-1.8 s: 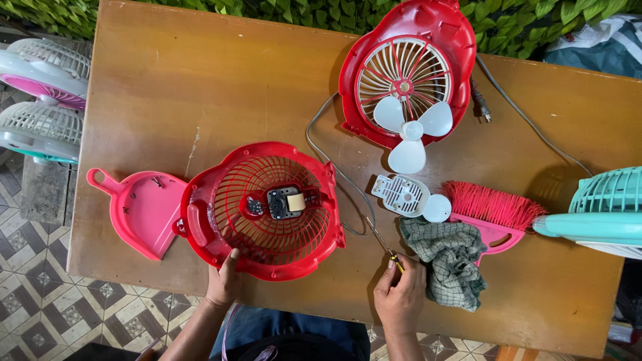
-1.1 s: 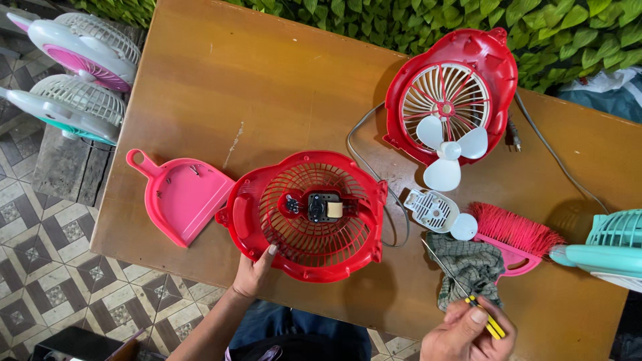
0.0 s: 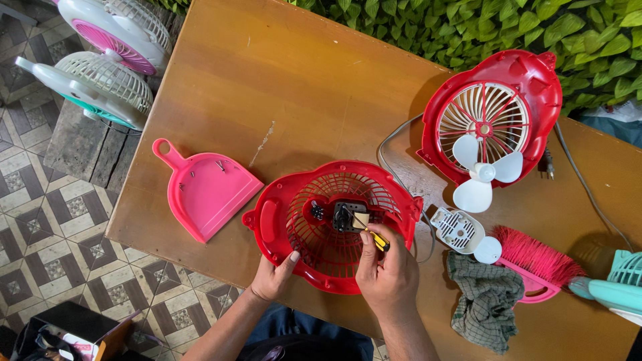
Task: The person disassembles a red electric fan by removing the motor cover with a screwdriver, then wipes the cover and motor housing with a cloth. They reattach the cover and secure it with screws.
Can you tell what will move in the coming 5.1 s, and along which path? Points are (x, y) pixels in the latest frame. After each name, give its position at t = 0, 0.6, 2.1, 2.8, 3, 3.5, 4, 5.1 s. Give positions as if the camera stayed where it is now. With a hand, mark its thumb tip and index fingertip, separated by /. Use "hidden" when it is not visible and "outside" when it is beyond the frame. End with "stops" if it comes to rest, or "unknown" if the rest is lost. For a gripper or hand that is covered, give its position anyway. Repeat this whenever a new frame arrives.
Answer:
yellow-handled screwdriver: (369, 232) (362, 230) hidden hidden hidden hidden (337, 236) hidden
right hand: (363, 234)/(373, 226) (356, 233)/(367, 224) (334, 214)/(346, 203) (323, 216)/(332, 205) (327, 205)/(341, 208) (335, 224)/(340, 217) (329, 242)/(337, 243) (335, 266)/(348, 254)

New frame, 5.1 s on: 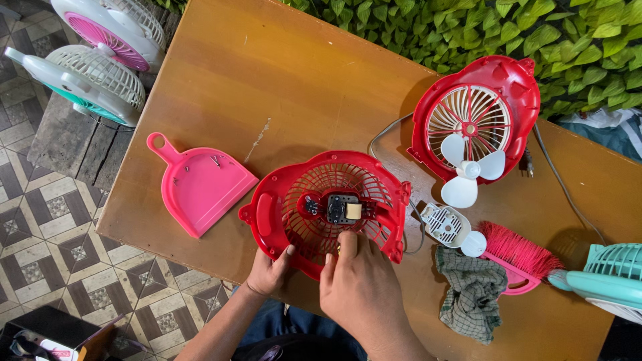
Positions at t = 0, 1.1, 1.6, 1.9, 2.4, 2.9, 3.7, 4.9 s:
yellow-handled screwdriver: hidden hidden hidden hidden (382, 295) (443, 322) (437, 290) (460, 281)
left hand: (292, 248)/(288, 223) (292, 250)/(290, 226) (292, 250)/(289, 226) (292, 251)/(288, 224) (285, 248)/(282, 223) (275, 251)/(280, 229) (275, 262)/(291, 249) (285, 262)/(285, 248)
right hand: (332, 257)/(345, 245) (328, 248)/(349, 229) (329, 241)/(335, 204) (330, 242)/(352, 208) (367, 270)/(380, 253) (416, 311)/(424, 303) (407, 291)/(420, 275) (447, 256)/(465, 231)

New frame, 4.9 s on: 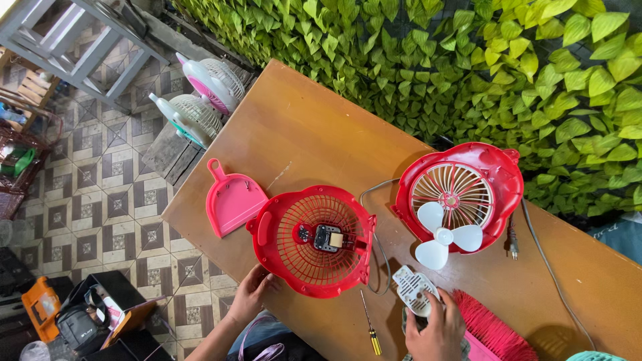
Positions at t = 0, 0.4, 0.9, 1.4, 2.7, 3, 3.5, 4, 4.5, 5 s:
white slotted motor cover: (417, 293) (411, 318) (343, 350) (300, 318) (325, 254) (309, 245) (309, 239) stops
left hand: (271, 276)/(275, 265) (266, 281)/(272, 275) (286, 339)/(285, 299) (285, 341)/(287, 285) (314, 292)/(304, 247) (293, 256)/(297, 221) (289, 246)/(294, 218) stops
right hand: (410, 313)/(430, 292) (440, 317)/(409, 305) (361, 338)/(351, 324) (354, 329)/(355, 317) (331, 252)/(338, 222) (311, 244)/(314, 227) (313, 256)/(316, 220) (314, 254)/(318, 219) (318, 250)/(320, 217) (320, 248)/(321, 215)

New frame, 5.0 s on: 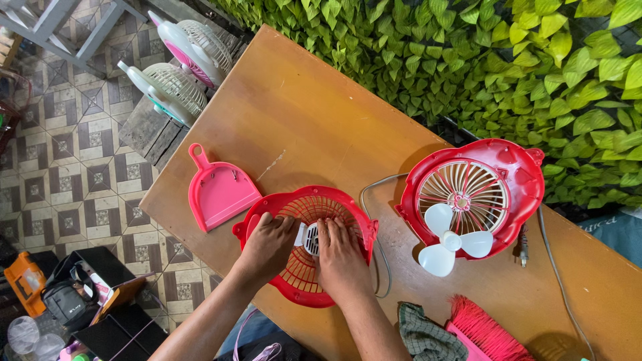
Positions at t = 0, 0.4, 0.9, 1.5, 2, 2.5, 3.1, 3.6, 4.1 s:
left hand: (286, 245)/(296, 220) (283, 246)/(299, 222) (284, 243)/(297, 224) (285, 245)/(295, 224) (283, 245)/(293, 226) (285, 241)/(295, 222) (313, 257)/(314, 219) (311, 259)/(315, 222) (314, 260)/(317, 214)
right hand: (323, 254)/(324, 219) (327, 252)/(323, 219) (328, 246)/(328, 217) (329, 252)/(329, 223) (329, 253)/(331, 223) (330, 255)/(330, 224) (331, 255)/(328, 226) (366, 326)/(375, 315) (359, 335)/(374, 321)

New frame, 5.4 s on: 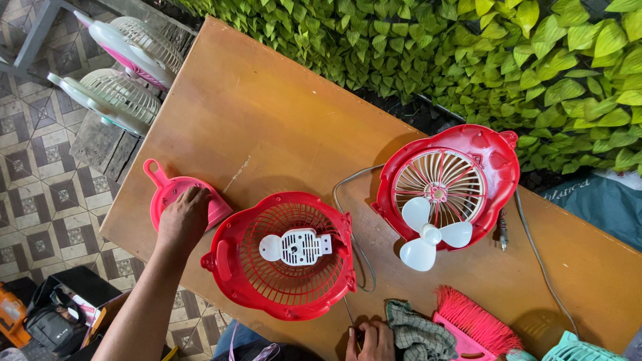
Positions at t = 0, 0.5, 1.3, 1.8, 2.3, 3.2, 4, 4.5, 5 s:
yellow-handled screwdriver: (353, 327) (363, 345) (329, 350) (336, 280) (314, 241) (314, 248) (311, 235) (312, 235) (341, 270)
left hand: (207, 201)/(206, 198) (155, 227)/(154, 227) (302, 328)/(306, 331) (294, 270)/(287, 220) (293, 272)/(294, 232) (285, 272)/(291, 232) (282, 273)/(288, 230) (285, 272)/(288, 228) (291, 266)/(288, 226)
right hand: (354, 334)/(364, 326) (360, 343)/(365, 334) (311, 337)/(318, 330) (329, 269)/(332, 262) (325, 254)/(327, 245) (318, 262)/(320, 253) (322, 252)/(321, 251) (321, 255)/(329, 255) (339, 276)/(347, 271)

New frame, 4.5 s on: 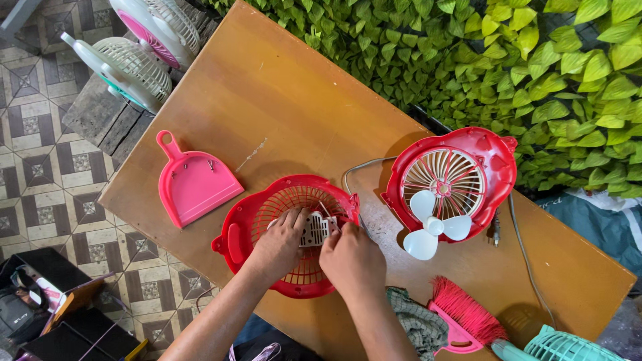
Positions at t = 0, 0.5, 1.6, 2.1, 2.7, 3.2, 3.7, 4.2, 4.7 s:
yellow-handled screwdriver: (330, 218) (362, 249) (354, 243) (340, 238) hidden hidden hidden hidden hidden
right hand: (339, 236)/(344, 238) (359, 255)/(367, 250) (349, 248)/(356, 242) (339, 244)/(349, 245) (342, 252)/(342, 242) (334, 242)/(341, 246) (337, 245)/(341, 228) (339, 245)/(344, 233) (334, 250)/(341, 231)

